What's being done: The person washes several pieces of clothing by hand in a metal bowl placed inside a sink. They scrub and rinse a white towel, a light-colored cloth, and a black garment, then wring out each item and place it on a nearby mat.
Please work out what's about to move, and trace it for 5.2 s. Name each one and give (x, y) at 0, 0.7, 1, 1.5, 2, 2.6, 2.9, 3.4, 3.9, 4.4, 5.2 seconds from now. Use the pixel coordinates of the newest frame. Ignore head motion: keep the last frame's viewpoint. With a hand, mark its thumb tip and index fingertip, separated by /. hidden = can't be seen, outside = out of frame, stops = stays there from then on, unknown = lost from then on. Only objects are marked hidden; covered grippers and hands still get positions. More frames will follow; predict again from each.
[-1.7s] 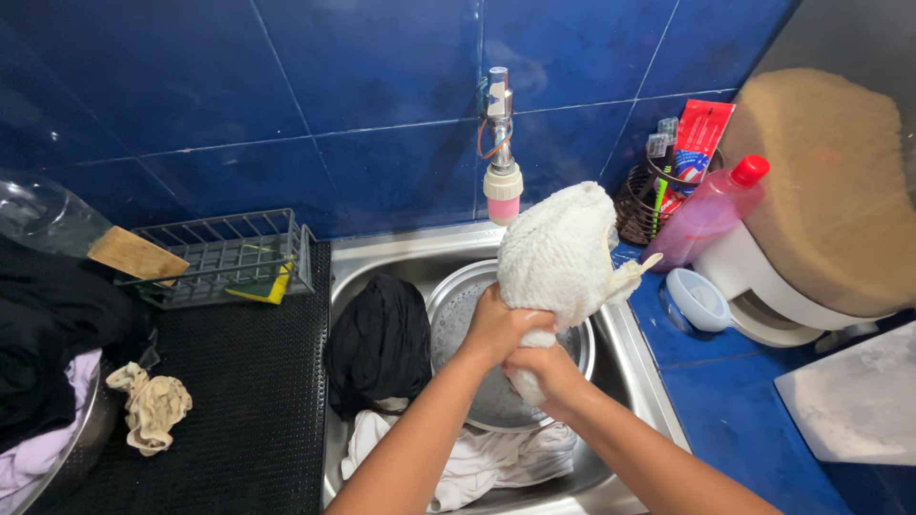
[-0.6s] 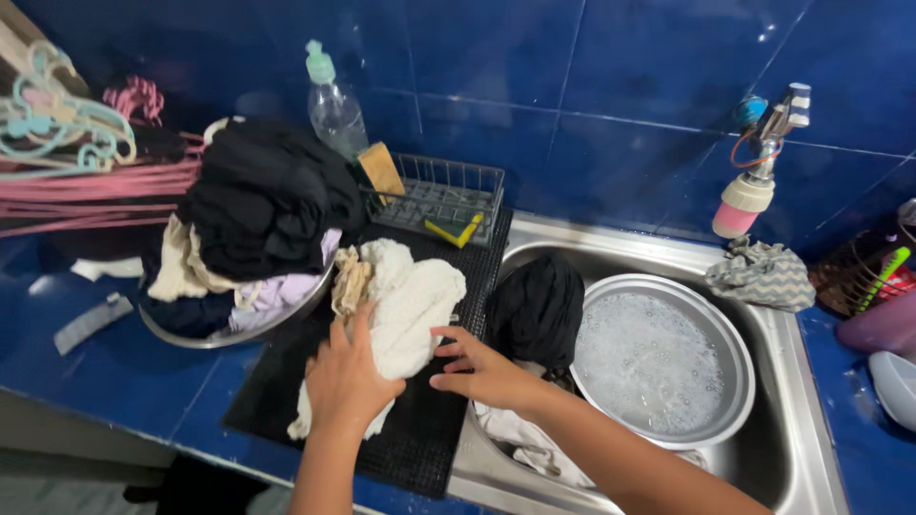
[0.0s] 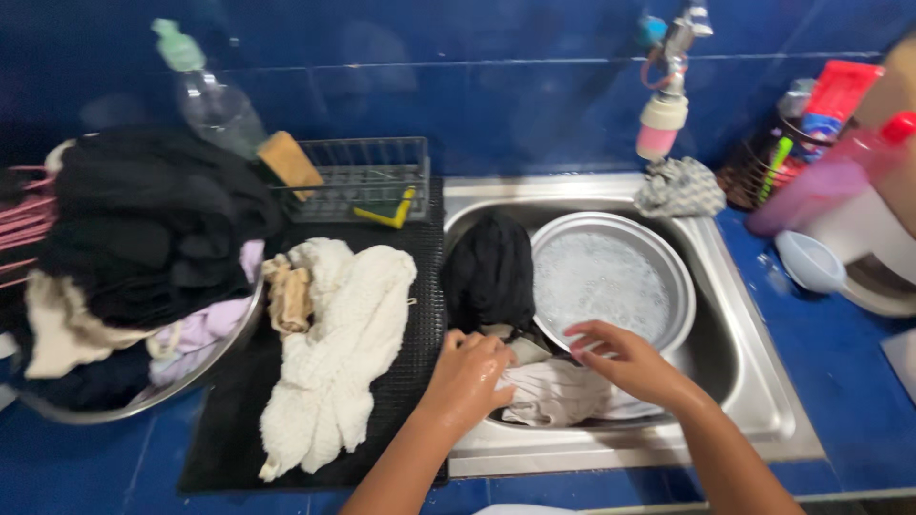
pale off-white garment: (551, 389) (547, 403) (546, 384) (614, 276) (577, 315) (569, 309) (573, 309) (608, 262) (585, 315) (580, 321) (607, 290)
left hand: (514, 393)/(509, 365) (548, 420)/(551, 383) (602, 386)/(598, 335) (613, 244)/(615, 222) (610, 308)/(587, 276) (588, 312)/(583, 292) (585, 297)/(573, 274) (613, 216)/(609, 198) (595, 264)/(589, 248) (620, 311)/(602, 262) (570, 191)/(572, 189)
right hand: (579, 359)/(567, 339) (601, 432)/(588, 365) (618, 403)/(608, 359) (708, 260)/(677, 251) (621, 284)/(628, 265) (594, 304)/(601, 278) (618, 254)/(618, 241) (739, 193)/(715, 184) (648, 268)/(651, 265) (609, 315)/(623, 284) (706, 240)/(693, 230)

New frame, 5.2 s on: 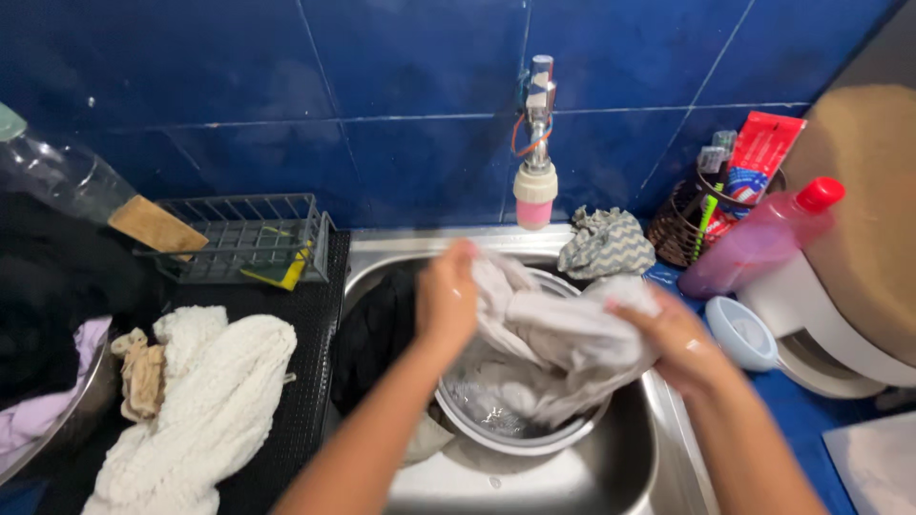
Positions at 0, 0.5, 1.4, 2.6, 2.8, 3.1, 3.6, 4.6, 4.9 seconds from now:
pale off-white garment: (551, 340) (539, 349) (516, 343) (528, 382) (524, 368) (523, 365) (539, 370) (526, 363) (519, 340)
left hand: (465, 254)/(471, 250) (492, 319)/(470, 262) (493, 410)/(493, 404) (507, 400)/(509, 341) (530, 395)/(519, 331) (514, 401)/(507, 402) (483, 343)/(505, 332) (504, 361)/(496, 331) (485, 314)/(502, 294)
right hand: (613, 305)/(606, 291) (596, 345)/(593, 301) (535, 393)/(543, 374) (557, 376)/(555, 323) (530, 366)/(533, 323) (526, 364)/(532, 337) (577, 332)/(561, 339) (541, 340)/(550, 326) (503, 351)/(525, 341)

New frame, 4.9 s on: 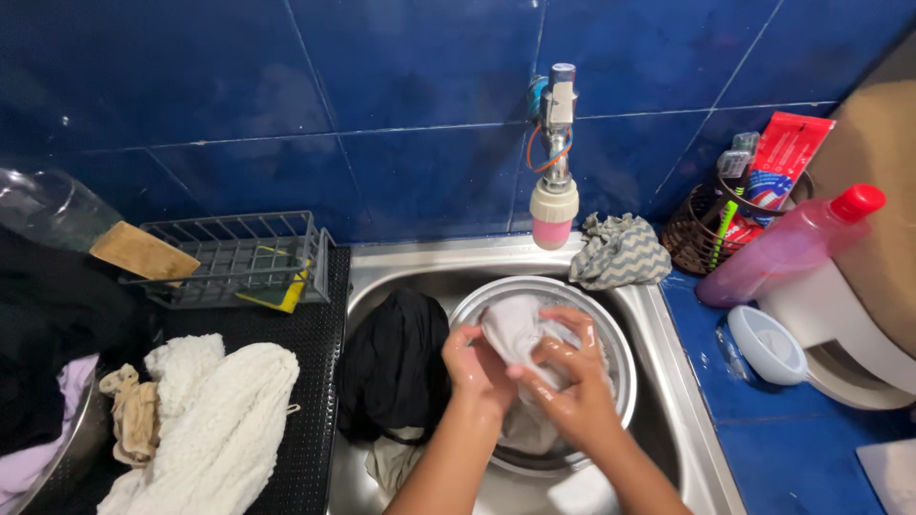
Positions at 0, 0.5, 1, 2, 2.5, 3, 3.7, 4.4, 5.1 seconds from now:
pale off-white garment: (524, 358) (529, 389) (521, 368) (522, 360) (557, 353) (555, 385) (528, 357) (548, 385) (546, 376)
left hand: (485, 327)/(502, 303) (520, 336)/(539, 351) (517, 382)/(506, 337) (512, 425)/(468, 388) (469, 344)/(477, 328) (531, 363)/(522, 338) (531, 418)/(503, 343) (459, 352)/(459, 336) (526, 304)/(545, 328)
right hand: (510, 377)/(533, 364) (540, 303)/(559, 314) (542, 356)/(554, 319) (562, 425)/(582, 382) (614, 258)/(595, 256) (564, 372)/(596, 305) (554, 377)/(564, 376) (602, 342)/(599, 315) (557, 308)/(561, 304)

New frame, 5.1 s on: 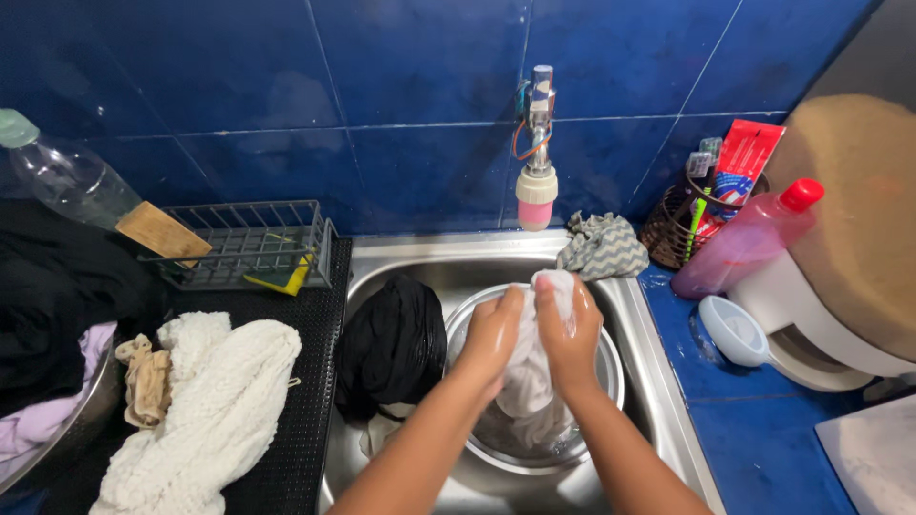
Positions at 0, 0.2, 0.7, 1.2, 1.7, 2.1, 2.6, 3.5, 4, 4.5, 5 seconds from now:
pale off-white garment: (532, 355) (541, 379) (517, 381) (516, 369) (521, 340) (524, 350) (512, 354) (523, 344) (527, 333) (536, 344) (532, 347)
light blue scrub brush: (733, 330) (733, 330) (733, 330) (733, 330) (733, 330) (733, 330) (733, 330) (733, 330) (733, 330) (725, 322) (622, 343)
left hand: (515, 289)/(533, 313) (497, 346)/(505, 367) (515, 400)/(499, 357) (509, 368)/(497, 330) (480, 260)/(470, 230) (509, 338)/(513, 308) (499, 383)/(503, 360) (527, 328)/(525, 316) (537, 346)/(530, 339) (541, 346)/(531, 336) (537, 363)/(537, 364)
right hand: (543, 291)/(547, 290) (588, 285)/(597, 288) (531, 395)/(538, 358) (534, 361)/(539, 333) (568, 357)/(589, 298) (532, 338)/(545, 345) (539, 359)/(547, 354) (542, 333)/(544, 321) (551, 348)/(555, 339) (671, 338)/(697, 301) (616, 333)/(628, 348)

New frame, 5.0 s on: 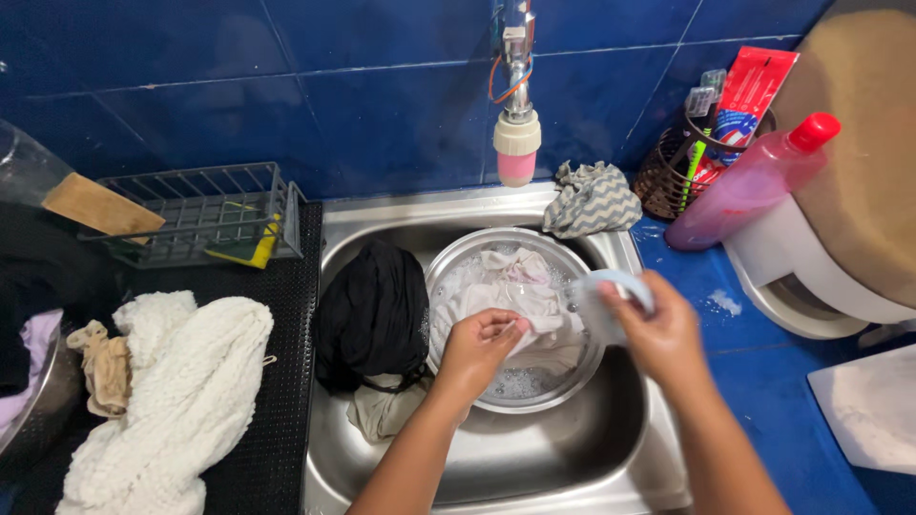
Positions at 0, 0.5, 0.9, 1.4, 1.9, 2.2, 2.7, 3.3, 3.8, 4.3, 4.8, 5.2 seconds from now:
pale off-white garment: (518, 308) (493, 303) (496, 304) (510, 302) (509, 306) (506, 300) (520, 306) (525, 313) (501, 305) (511, 297) (522, 288) (511, 231)
light blue scrub brush: (613, 298) (566, 298) (567, 305) (575, 302) (572, 320) (563, 315) (676, 270) (713, 273) (731, 278) stops
left hand: (523, 324)/(524, 324) (530, 332)/(533, 317) (542, 336)/(544, 319) (530, 341)/(500, 317) (526, 337)/(497, 319) (530, 346)/(504, 328) (530, 344)/(509, 314) (489, 328)/(481, 305) (515, 362)/(491, 292) (510, 319)/(505, 300) (519, 258)/(510, 245) (500, 183)/(447, 114)
right hand: (606, 289)/(619, 304) (543, 282)/(567, 302) (549, 294)/(575, 301) (553, 302)/(588, 310) (568, 297)/(590, 322) (566, 300)/(581, 311) (649, 282)/(678, 283) (691, 292)/(721, 281) (520, 322)/(525, 285) (527, 295)/(531, 272) (518, 295)/(528, 237) (504, 218)/(553, 121)

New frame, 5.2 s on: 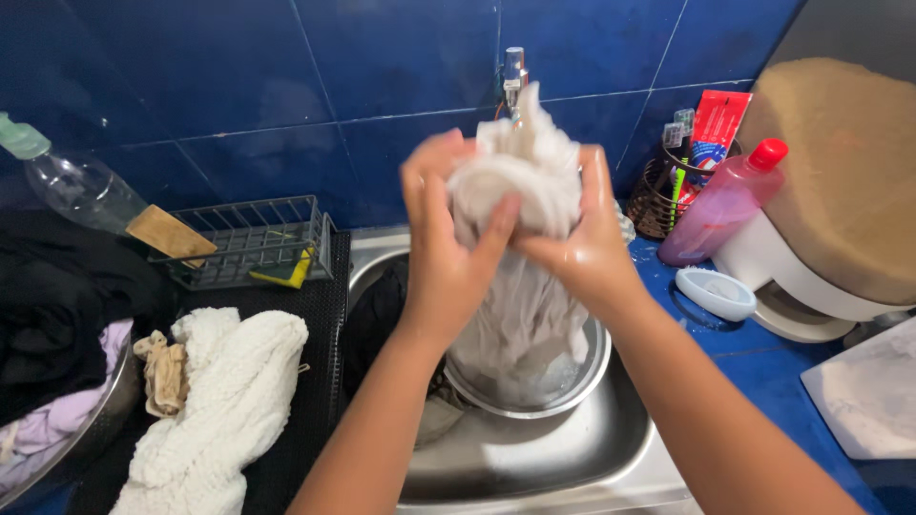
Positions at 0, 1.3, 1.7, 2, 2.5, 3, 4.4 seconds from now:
pale off-white garment: (518, 243) (531, 333) (555, 247) (558, 228) (527, 359) (518, 340) (480, 286)
left hand: (508, 205)/(468, 157) (537, 365)/(496, 294) (578, 374)/(483, 297) (539, 326)/(495, 268) (494, 406)/(509, 336) (527, 401)/(513, 334) (481, 250)/(429, 226)
right hand: (512, 236)/(547, 162) (553, 292)/(558, 272) (596, 159)/(610, 108) (601, 134)/(641, 56) (547, 338)/(550, 303) (545, 354)/(532, 319) (561, 372)/(578, 291)

